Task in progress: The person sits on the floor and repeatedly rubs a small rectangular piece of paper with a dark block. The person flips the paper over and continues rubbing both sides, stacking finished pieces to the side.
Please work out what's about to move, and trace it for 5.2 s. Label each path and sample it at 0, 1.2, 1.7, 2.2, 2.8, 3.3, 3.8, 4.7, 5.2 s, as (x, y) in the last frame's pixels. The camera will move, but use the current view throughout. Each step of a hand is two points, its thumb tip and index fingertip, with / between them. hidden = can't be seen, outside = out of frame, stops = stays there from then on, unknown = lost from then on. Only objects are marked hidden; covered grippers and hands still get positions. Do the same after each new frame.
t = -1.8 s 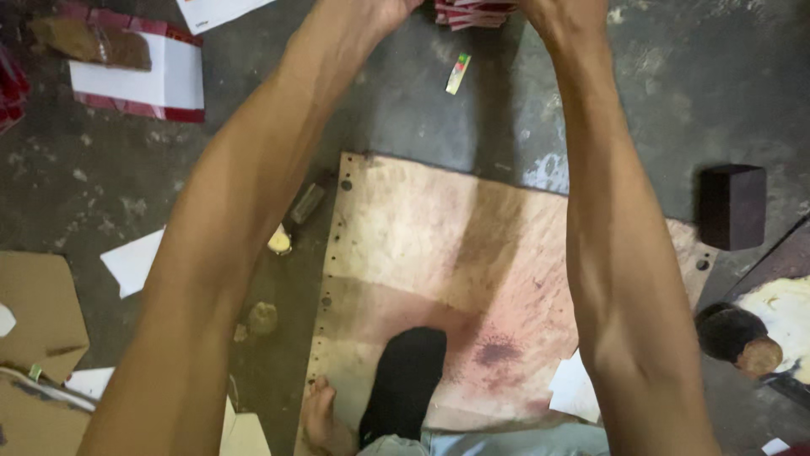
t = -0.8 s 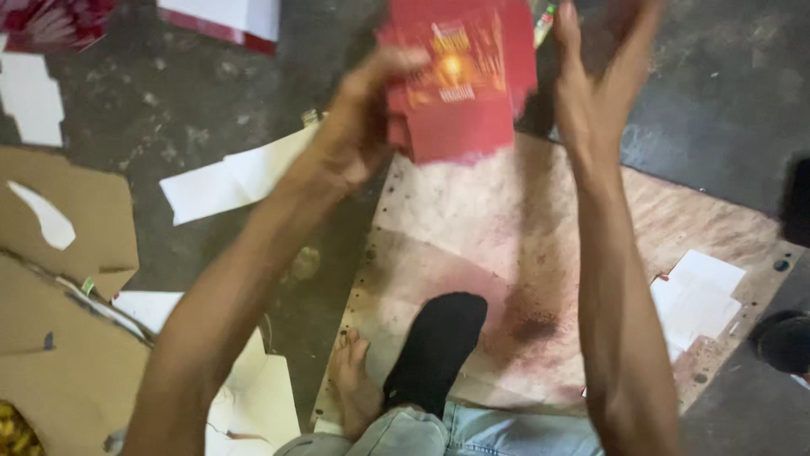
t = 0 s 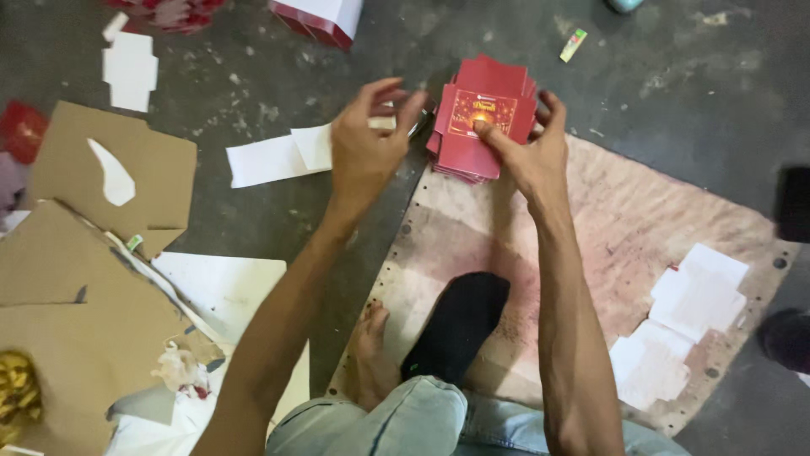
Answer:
stack of red printed box blanks: (481, 118) (484, 154) stops
small bundle of red and white box blanks: hidden (504, 119) (536, 310) (542, 313) (479, 316) (480, 314) (508, 283) stops
left hand: (427, 110)/(396, 80) (521, 135)/(504, 111) (514, 292)/(511, 266) (513, 304)/(526, 291) (435, 319)/(467, 302) (450, 320)/(476, 306) (488, 311)/(491, 279) (496, 324)/(533, 301) (505, 332)/(538, 305)
right hand: (483, 128)/(550, 95) (551, 254)/(556, 254) (548, 324)/(564, 296) (552, 317)/(578, 295) (503, 350)/(520, 295) (513, 331)/(517, 323) (533, 305)/(545, 299) (520, 307)/(532, 283) (613, 303)/(634, 281)

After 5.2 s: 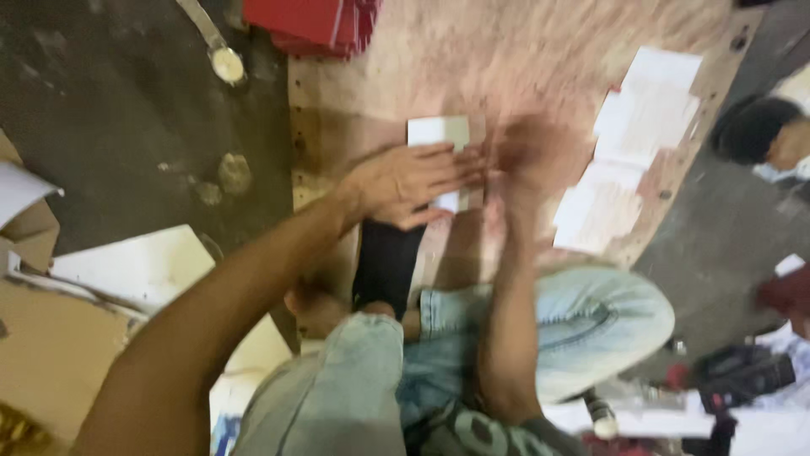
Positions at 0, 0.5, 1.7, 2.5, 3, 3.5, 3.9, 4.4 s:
dark rectangular block: outside outside outside outside outside (538, 75) (489, 133) (523, 132)
left hand: (449, 215)/(477, 173) (449, 212)/(476, 178) (467, 242)/(486, 176) (462, 206)/(495, 134) (467, 206)/(495, 136) (453, 210)/(439, 128) (446, 209)/(434, 124) (450, 206)/(407, 110)
right hand: (542, 144)/(561, 107) (599, 125)/(610, 97) (506, 150)/(512, 134) (504, 164)/(598, 86) outside (509, 90)/(557, 50) (481, 138)/(519, 104) (487, 140)/(528, 103)

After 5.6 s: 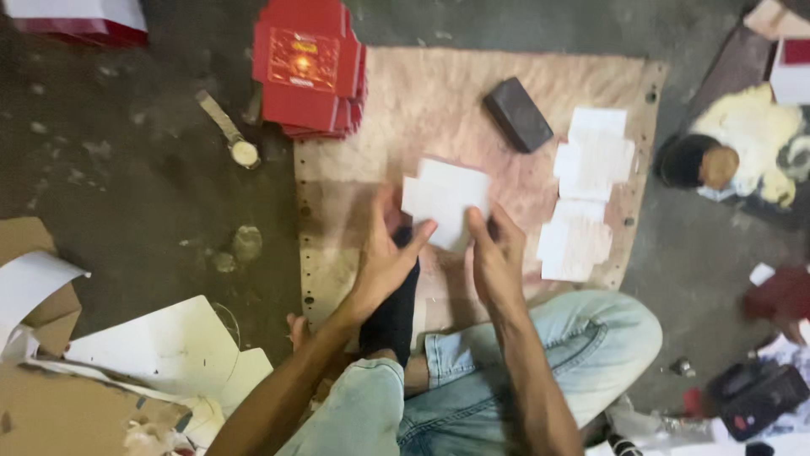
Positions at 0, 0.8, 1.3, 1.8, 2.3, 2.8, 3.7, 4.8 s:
small bundle of red and white box blanks: (447, 203) (405, 254) (447, 215) (419, 211) (407, 220) (431, 216) stops
left hand: (429, 220)/(405, 187) (376, 287)/(397, 257) (426, 243)/(435, 214) (432, 233)/(420, 214) (394, 229)/(391, 221) (444, 229)/(428, 211) (451, 215)/(429, 184) (418, 249)/(435, 208)
right hand: (469, 218)/(469, 206) (429, 298)/(429, 217) (473, 221)/(485, 214) (429, 244)/(434, 229) (406, 249)/(407, 213) (464, 250)/(452, 207) (564, 167)/(579, 142) (438, 231)/(452, 228)

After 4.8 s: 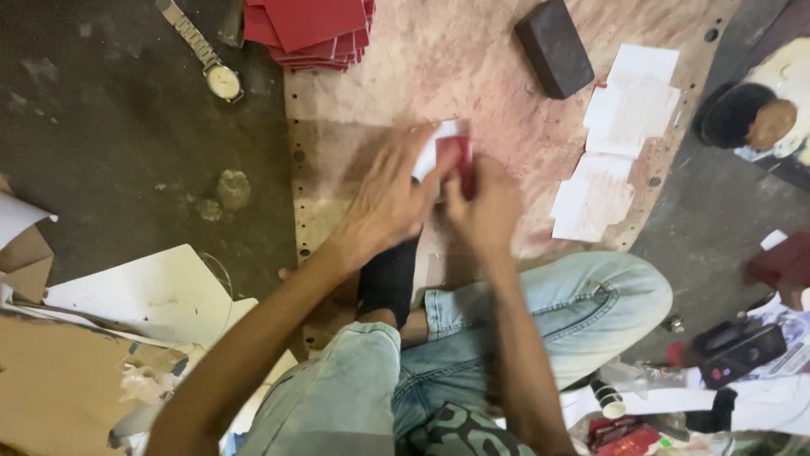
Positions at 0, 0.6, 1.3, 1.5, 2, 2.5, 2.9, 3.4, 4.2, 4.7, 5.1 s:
small bundle of red and white box blanks: (443, 157) (441, 160) (435, 155) (441, 160) (439, 159) (435, 161) (437, 159) (440, 167) (421, 210) (449, 166) (426, 166)
dark rectangular block: (554, 48) (554, 48) (477, 154) (510, 156) (502, 143) (501, 165) (555, 48) stops
left hand: (424, 198)/(447, 152) (448, 241)/(465, 174) (448, 225)/(452, 175) (444, 224)/(444, 180) (432, 225)/(435, 183) (421, 210)/(419, 168) (466, 200)/(430, 138) (413, 177)/(408, 158) (376, 234)/(405, 200) (427, 208)/(438, 166) (439, 181)/(421, 171)
right hand: (447, 177)/(462, 175) (538, 118)/(520, 123) (489, 127)/(531, 101) (481, 147)/(514, 128) (486, 142)/(519, 119) (465, 159)/(504, 121) (504, 138)/(521, 107) (471, 203)/(498, 158) (443, 233)/(465, 183) (474, 181)/(486, 166) (438, 194)/(438, 185)

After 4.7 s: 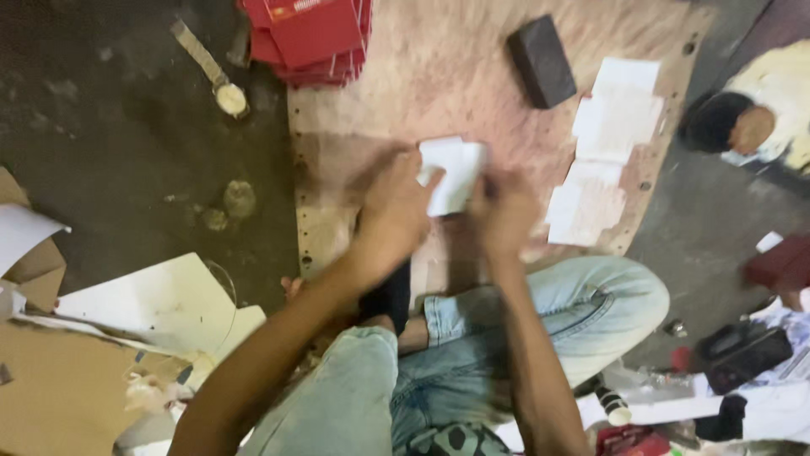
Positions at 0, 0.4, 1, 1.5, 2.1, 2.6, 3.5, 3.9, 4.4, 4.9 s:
small bundle of red and white box blanks: (445, 176) (421, 170) (431, 171) (444, 170) (443, 172) (441, 174) (432, 168) (430, 168) (417, 167) (415, 167)
dark rectangular block: (542, 62) (542, 62) (542, 62) (542, 62) (542, 62) (542, 62) (542, 62) (542, 62) (474, 164) (457, 160)
left hand: (424, 215)/(434, 176) (435, 190)/(418, 181) (425, 186)/(417, 172) (453, 178)/(434, 164) (458, 176)/(437, 164) (450, 174)/(432, 161) (434, 250)/(453, 185) (438, 245)/(451, 187) (440, 238)/(443, 191) (433, 235)/(433, 193)
right hand: (470, 190)/(481, 176) (435, 202)/(435, 194) (440, 196)/(448, 163) (503, 171)/(489, 145) (575, 96)/(581, 79) (534, 141)/(523, 140) (531, 147)/(551, 138) (495, 113)/(537, 99) (476, 153)/(506, 131) (464, 156)/(493, 128)

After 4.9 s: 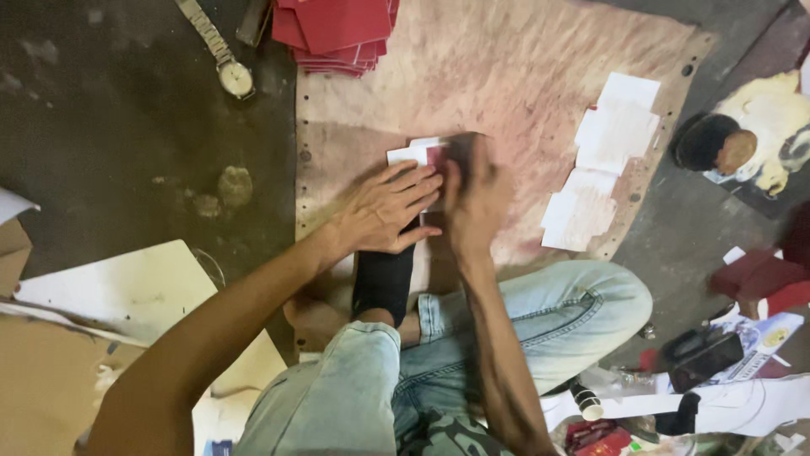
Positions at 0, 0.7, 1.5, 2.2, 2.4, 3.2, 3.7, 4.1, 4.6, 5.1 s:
small bundle of red and white box blanks: (430, 167) (438, 172) outside outside stops
small bundle of red and white box blanks: hidden hidden outside outside (407, 112) (432, 180) (409, 208) (439, 177) (421, 173) (430, 176)
dark rectangular block: (463, 161) (476, 139) (543, 96) stops
left hand: (433, 234)/(434, 192) (444, 213)/(423, 158) (393, 51)/outside (335, 27)/outside (389, 119)/(379, 82) (405, 188)/(406, 166) (369, 224)/(394, 202) (407, 206)/(424, 175) (434, 185)/(419, 172) (439, 178)/(433, 156)
right hand: (469, 158)/(500, 132) (472, 157)/(494, 121) outside (360, 14)/(369, 14) (406, 180)/(428, 148) (444, 207)/(469, 168) (435, 242)/(436, 177) (469, 179)/(478, 178) (429, 195)/(431, 186) (438, 196)/(445, 166)

